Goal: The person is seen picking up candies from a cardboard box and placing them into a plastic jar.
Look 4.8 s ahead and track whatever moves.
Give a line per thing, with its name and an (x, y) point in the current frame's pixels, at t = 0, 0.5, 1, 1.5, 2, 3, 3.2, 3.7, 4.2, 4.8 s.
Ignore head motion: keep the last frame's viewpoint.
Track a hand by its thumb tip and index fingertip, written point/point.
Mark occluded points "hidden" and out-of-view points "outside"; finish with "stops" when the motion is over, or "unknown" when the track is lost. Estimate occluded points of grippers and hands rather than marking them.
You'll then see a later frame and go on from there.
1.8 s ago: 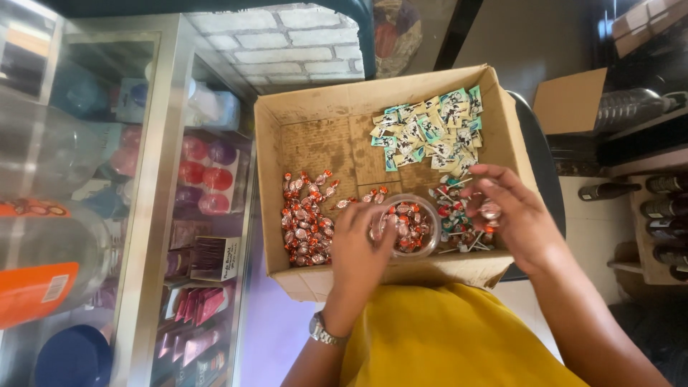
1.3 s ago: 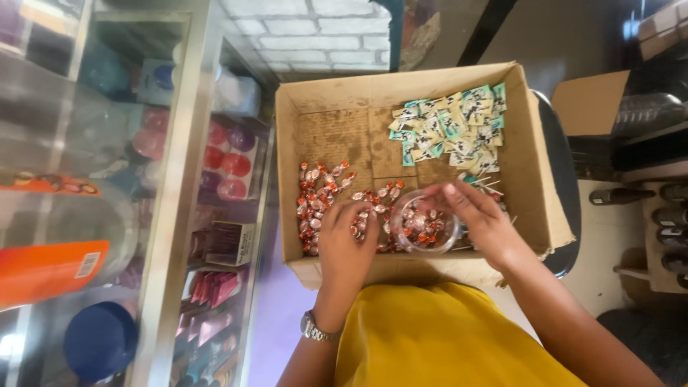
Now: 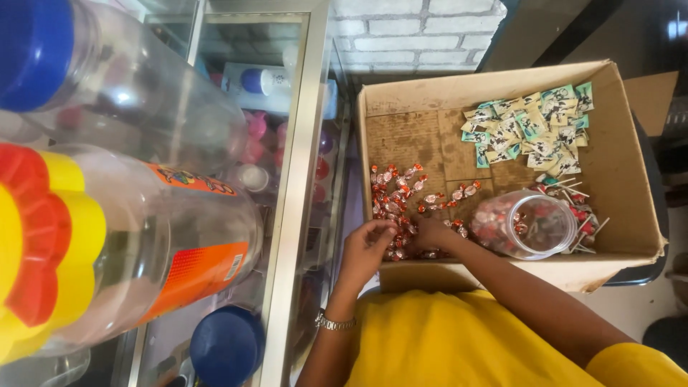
handful of orange-wrapped candies: hidden (409, 223) (425, 214) (441, 216) (530, 191) (613, 228) (628, 228) (614, 228) (619, 220) (594, 217)
left hand: (394, 231)/(396, 227) (395, 231)/(397, 226) (396, 225)/(396, 217) (448, 210)/(440, 192) (491, 187)/(486, 179) (580, 205)/(573, 196) (597, 219)/(578, 200) (593, 226)/(577, 221) (572, 229)/(555, 221) (621, 227)/(612, 216)
right hand: (405, 254)/(411, 214) (404, 243)/(413, 221) (422, 233)/(422, 214) (434, 239)/(429, 206) (524, 211)/(525, 174) (604, 241)/(583, 221) (618, 235)/(597, 217) (602, 234)/(583, 213) (618, 209)/(604, 190) (600, 195)/(589, 182)

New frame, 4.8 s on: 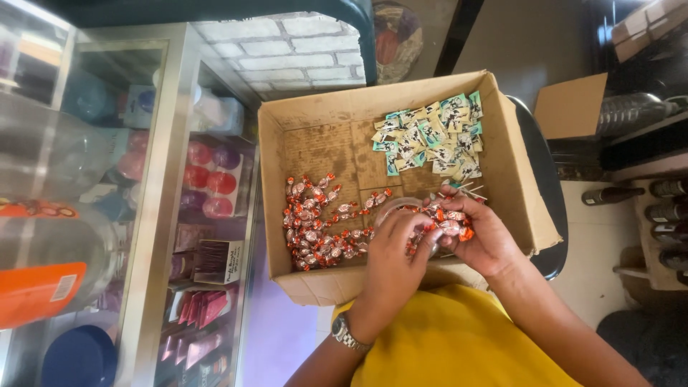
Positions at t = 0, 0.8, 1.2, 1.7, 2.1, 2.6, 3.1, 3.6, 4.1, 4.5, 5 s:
handful of orange-wrapped candies: (448, 223) (448, 222) (455, 222) (455, 227) (457, 214) (455, 229) (471, 221) (457, 222) (474, 217) (456, 240) hidden
left hand: (435, 233)/(427, 222) (442, 232)/(425, 212) (432, 231)/(427, 225) (447, 238)/(438, 215) (418, 225)/(412, 220) (430, 230)/(427, 209) (399, 230)/(398, 220) (437, 235)/(428, 236) (421, 236)/(406, 224) (439, 241)/(441, 227) (393, 237)/(376, 215)
right hand: (450, 201)/(445, 189) (463, 200)/(453, 192) (465, 201)/(452, 194) (458, 207)/(450, 197) (470, 197)/(457, 193) (459, 209)/(445, 194) (474, 197)/(458, 185) (463, 201)/(446, 188) (470, 196)/(451, 183) (467, 194)/(426, 205) (488, 178)/(456, 174)

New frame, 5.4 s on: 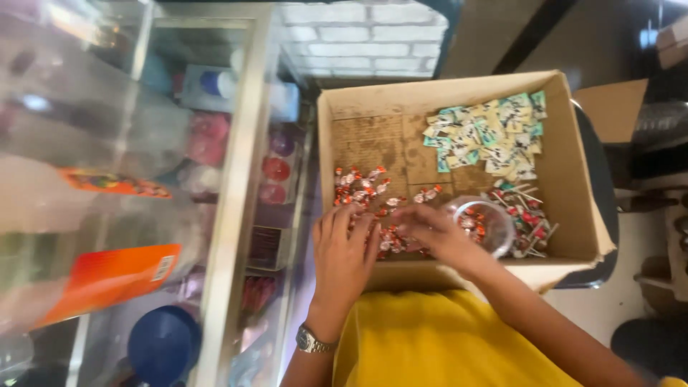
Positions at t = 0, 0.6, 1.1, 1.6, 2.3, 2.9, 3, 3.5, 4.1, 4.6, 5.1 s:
handful of orange-wrapped candies: hidden (355, 187) (360, 233) (367, 227) (408, 232) (466, 215) (500, 205) (531, 213) (541, 219) (535, 232) (558, 224)
left hand: (378, 229)/(370, 216) (312, 242)/(311, 234) (318, 243)/(318, 234) (325, 245)/(325, 237) (383, 181)/(401, 190) (390, 173)/(395, 169) (421, 184)/(426, 179) (511, 220)/(507, 202) (499, 222)/(497, 213) (514, 227)/(503, 204) (500, 217)/(490, 218)
right hand: (406, 228)/(396, 215) (336, 211)/(333, 171) (353, 256)/(349, 221) (366, 240)/(369, 213) (409, 244)/(397, 219) (479, 210)/(465, 188) (514, 204)/(495, 177) (547, 211)/(535, 191) (561, 219)/(525, 193) (546, 238)/(523, 205) (568, 227)/(543, 204)

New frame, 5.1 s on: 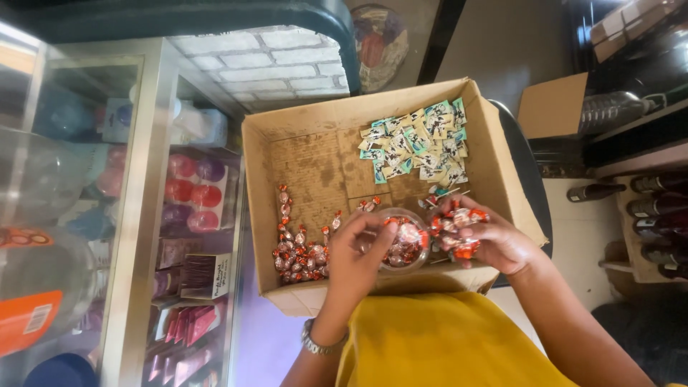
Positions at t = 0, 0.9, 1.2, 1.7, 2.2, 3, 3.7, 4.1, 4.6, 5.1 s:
handful of orange-wrapped candies: (457, 229) (447, 230) (466, 221) (436, 245) (442, 240) (450, 229) (443, 219) (449, 217) (444, 228) (445, 230)
left hand: (394, 229)/(388, 229) (412, 253)/(419, 247) (397, 243)/(397, 231) (418, 240)/(410, 224) (398, 224)/(397, 216) (414, 240)/(408, 229) (426, 263)/(436, 245) (428, 270)/(424, 251) (450, 265)/(433, 239) (430, 257)/(422, 250)
right hand: (462, 232)/(446, 209) (463, 219)/(439, 207) (482, 210)/(456, 199) (443, 240)/(422, 229) (449, 233)/(428, 223) (463, 219)/(437, 209) (449, 203)/(427, 205) (459, 200)/(435, 200) (444, 215)/(432, 211) (455, 200)/(437, 207)

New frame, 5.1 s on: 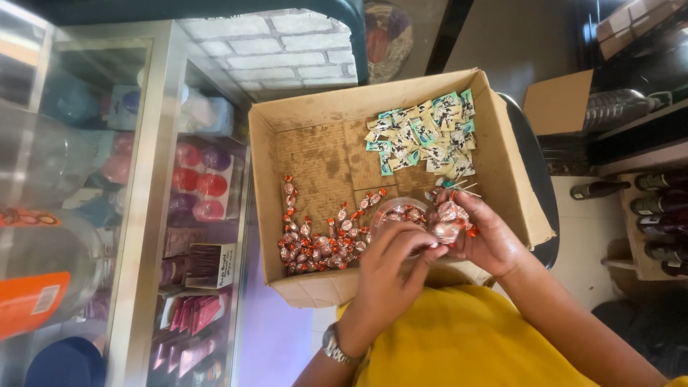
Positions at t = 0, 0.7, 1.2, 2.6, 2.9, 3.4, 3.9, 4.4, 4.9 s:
handful of orange-wrapped candies: hidden hidden hidden hidden hidden hidden (280, 249) (284, 251) (260, 256)
left hand: (438, 248)/(430, 240) (431, 242)/(424, 231) (418, 243)/(408, 228) (435, 242)/(427, 235) (416, 247)/(394, 236) (303, 240)/(292, 241) (236, 259)/(232, 261) (229, 265)/(231, 263) (240, 265)/(242, 263)
right hand: (463, 193)/(444, 200) (452, 205)/(438, 209) (475, 194)/(445, 192) (460, 209)/(433, 195) (471, 203)/(464, 187) (333, 258)/(331, 227) (335, 212)/(354, 181) (331, 242)/(354, 222) (302, 257)/(316, 225)

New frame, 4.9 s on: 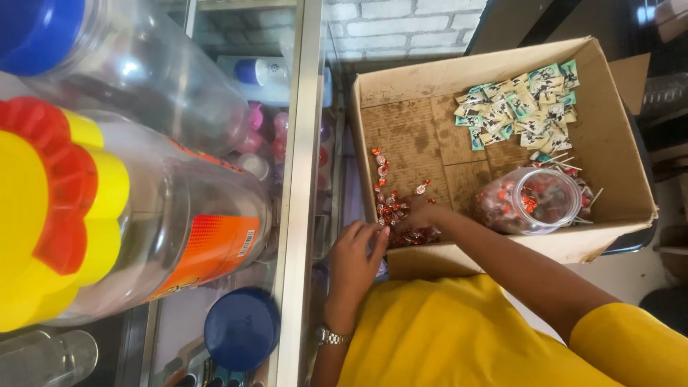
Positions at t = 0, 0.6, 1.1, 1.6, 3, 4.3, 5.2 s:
handful of orange-wrapped candies: (409, 220) (417, 217) (531, 191) (585, 176) outside outside outside
left hand: (387, 230)/(382, 229) (389, 232)/(384, 231) (436, 206)/(430, 202) (511, 192)/(504, 185) (575, 205)/(556, 207) (597, 207)/(596, 199) (604, 191)/(603, 178)
right hand: (392, 233)/(398, 202) (403, 226)/(402, 200) (461, 206)/(442, 179) (493, 191)/(465, 191) (597, 144)/(550, 132) (659, 136)/(604, 120) (591, 151)/(562, 147)

